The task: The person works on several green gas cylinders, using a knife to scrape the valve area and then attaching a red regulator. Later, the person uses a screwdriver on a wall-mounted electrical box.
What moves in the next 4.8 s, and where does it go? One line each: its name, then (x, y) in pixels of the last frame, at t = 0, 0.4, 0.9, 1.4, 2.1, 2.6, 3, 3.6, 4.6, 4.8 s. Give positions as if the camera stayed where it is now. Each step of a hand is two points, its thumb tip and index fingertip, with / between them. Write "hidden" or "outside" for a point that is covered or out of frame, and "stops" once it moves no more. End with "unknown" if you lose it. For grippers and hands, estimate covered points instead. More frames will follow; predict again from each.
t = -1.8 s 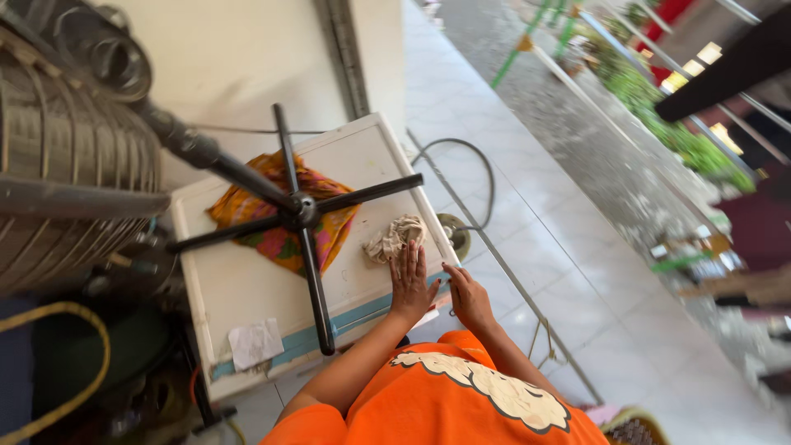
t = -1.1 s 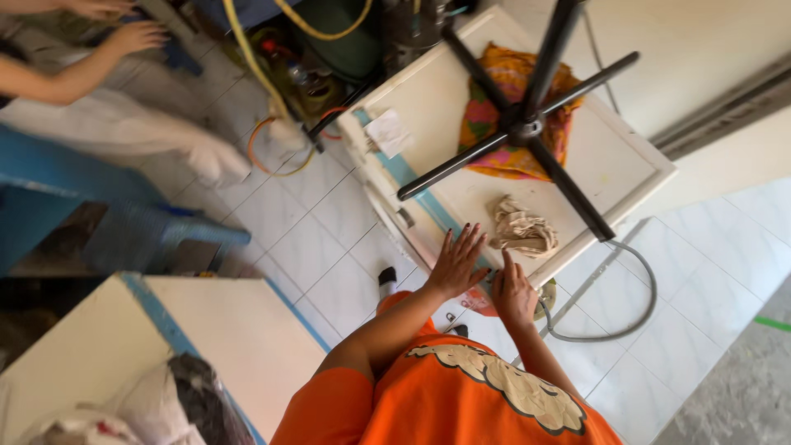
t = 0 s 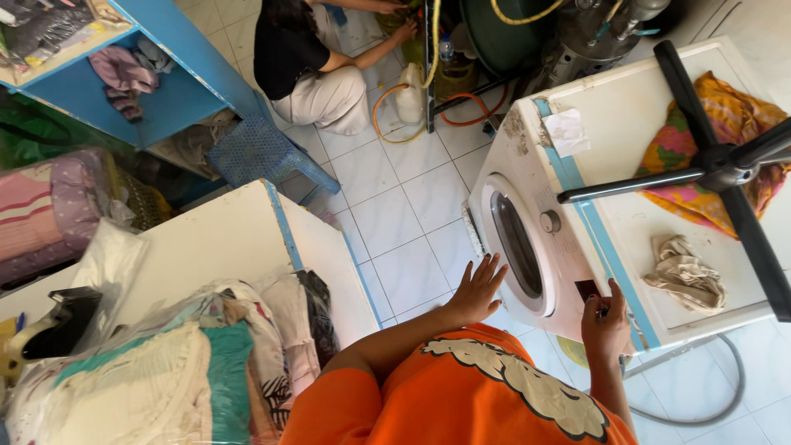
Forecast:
left hand: (500, 302)/(506, 264) (490, 291)/(492, 253) (495, 290)/(498, 253) (495, 287)/(500, 250) (503, 292)/(506, 254) (484, 264)/(479, 226) (485, 232)/(480, 196) (380, 188)/(377, 168) (389, 143)/(372, 148) (384, 136)/(363, 136)
right hand: (597, 296)/(613, 276) (538, 286)/(545, 262) (529, 297)/(535, 273) (526, 298)/(529, 268) (522, 302)/(522, 268) (501, 259)/(492, 228) (491, 208)/(489, 185) (426, 210)/(433, 205) (411, 184)/(405, 192) (393, 170)/(386, 175)

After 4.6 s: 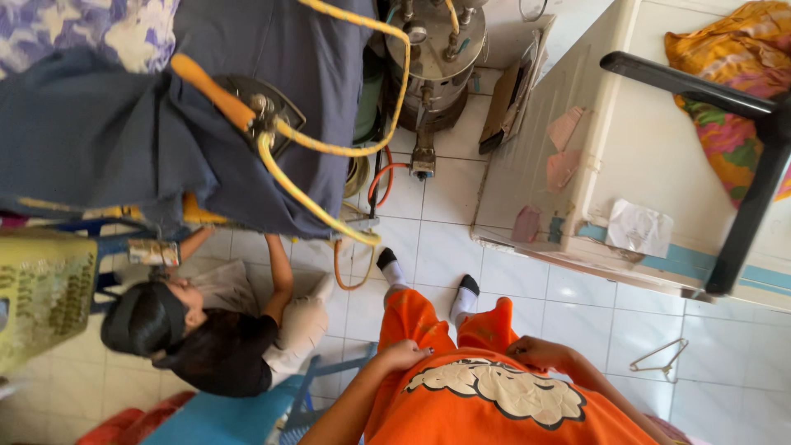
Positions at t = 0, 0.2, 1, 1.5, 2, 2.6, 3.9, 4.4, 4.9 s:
small blue lighter: hidden hidden hidden hidden (474, 175) (456, 167) (450, 178) stops
left hand: (438, 350)/(421, 359) (420, 344)/(397, 356) (448, 262)/(441, 255) (432, 223)/(425, 221) (452, 168)/(446, 173) (416, 171)/(409, 168) (424, 178)/(417, 182) stops
right hand: (507, 362)/(509, 371) (474, 365)/(470, 370) (457, 276)/(462, 279) (456, 218)/(459, 209) (476, 167)/(490, 158) (451, 153)/(452, 151) (440, 173)/(450, 169) (448, 170)/(451, 168) (449, 171)/(448, 167)

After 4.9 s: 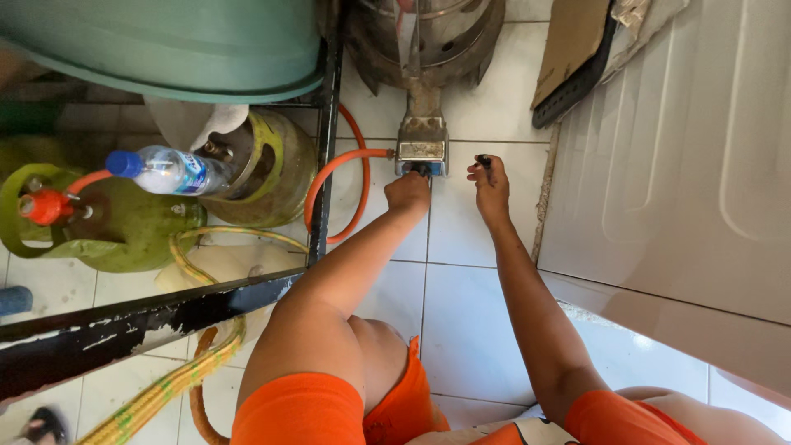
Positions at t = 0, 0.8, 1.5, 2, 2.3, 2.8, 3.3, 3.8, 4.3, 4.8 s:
small blue lighter: (484, 167) (440, 232) (467, 174) (481, 79) (479, 93) (497, 84) (478, 106) (479, 113) (470, 109) (467, 113)
left hand: (428, 174)/(418, 185) (422, 183)/(419, 185) (425, 175)/(425, 171) (411, 200)/(403, 190) (422, 200)/(410, 197) (425, 178)/(423, 182) (422, 174)/(425, 178) (430, 176)/(418, 186) (423, 195)/(416, 193) (425, 186)/(418, 189)
right hand: (473, 154)/(472, 146) (428, 209)/(435, 203) (453, 155)/(459, 146) (469, 58)/(470, 48) (464, 88)/(466, 85) (484, 68)/(484, 67) (488, 61)/(465, 90) (478, 79)/(466, 108) (472, 74)/(457, 103) (470, 79)/(453, 109)

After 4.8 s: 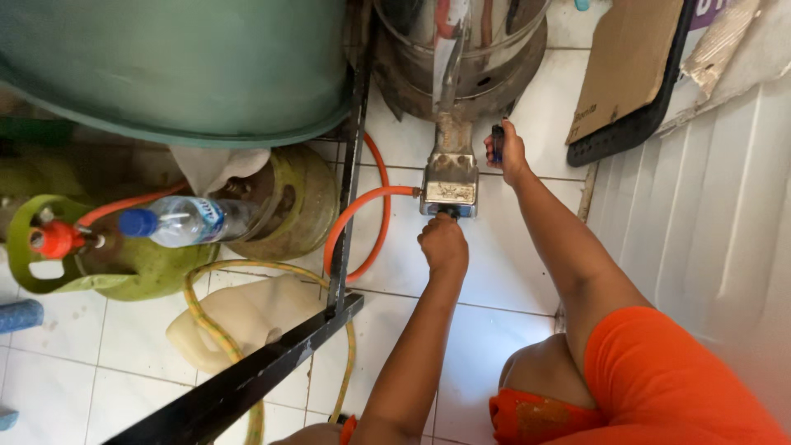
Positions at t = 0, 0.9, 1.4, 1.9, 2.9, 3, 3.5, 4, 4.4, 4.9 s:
small blue lighter: (497, 143) (502, 149) (499, 140) (496, 142) (487, 133) stops
black gas burner knob: (447, 213) (446, 211) (447, 218) (447, 223) stops
left hand: (449, 219)/(442, 222) (452, 214)/(445, 219) (452, 221)/(444, 227) (460, 235)/(441, 241) (459, 232)/(439, 244) (459, 233)/(439, 244) (453, 235)/(439, 243) stops
right hand: (503, 108)/(483, 138) (511, 108)/(489, 142) (506, 107)/(486, 133) (500, 112)/(483, 137) (491, 94)/(481, 123) (491, 94)/(482, 121) (482, 102)/(477, 118) (478, 96)/(474, 109) (481, 95)/(472, 108) (482, 96)/(476, 113)

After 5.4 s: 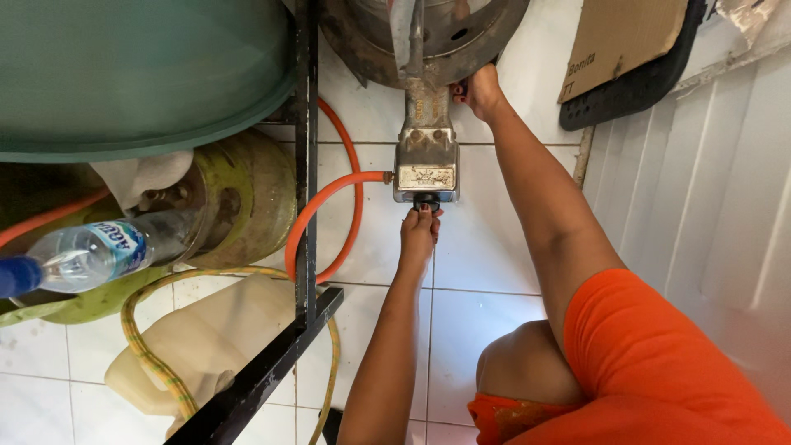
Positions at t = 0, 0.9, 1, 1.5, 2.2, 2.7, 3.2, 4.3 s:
small blue lighter: (461, 89) (477, 105) (474, 100) (472, 92) (463, 89) (463, 89) (474, 103) (461, 91)
left hand: (426, 196)/(441, 209) (435, 203)/(418, 213) (435, 203)/(418, 213) (430, 209)/(416, 220) stops
right hand: (458, 41)/(452, 64) (480, 63)/(460, 96) (475, 62)/(455, 94) (473, 44)/(459, 83) (453, 53)/(455, 71) (455, 52)/(455, 71) (482, 65)/(466, 99) (457, 60)/(448, 77)

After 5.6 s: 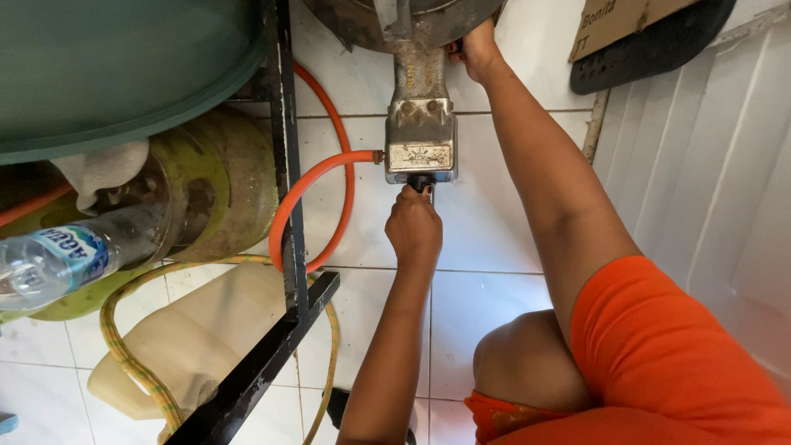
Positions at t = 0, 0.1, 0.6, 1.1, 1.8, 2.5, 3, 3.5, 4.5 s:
small blue lighter: (457, 47) (456, 47) (457, 46) (455, 45) (465, 49) (498, 122) (430, 148) (491, 165) (514, 131)
black gas burner knob: (420, 183) (419, 182) (422, 182) (422, 181) (423, 177) (424, 153) (412, 159) (419, 161) (419, 161)
left hand: (426, 190)/(416, 198) (425, 190)/(417, 199) (421, 181)/(438, 192) (421, 179)/(438, 191) (423, 175)/(440, 187) (444, 156)/(415, 163) (429, 156)/(418, 175) (428, 171)/(419, 191) (435, 172)/(424, 189)
right hand: outside/(443, 10) outside/(442, 8) outside/(444, 14) outside/(445, 14) outside/(448, 32) (438, 131)/(474, 141) (382, 149)/(411, 163) (431, 163)/(459, 180) (469, 103)/(482, 128)

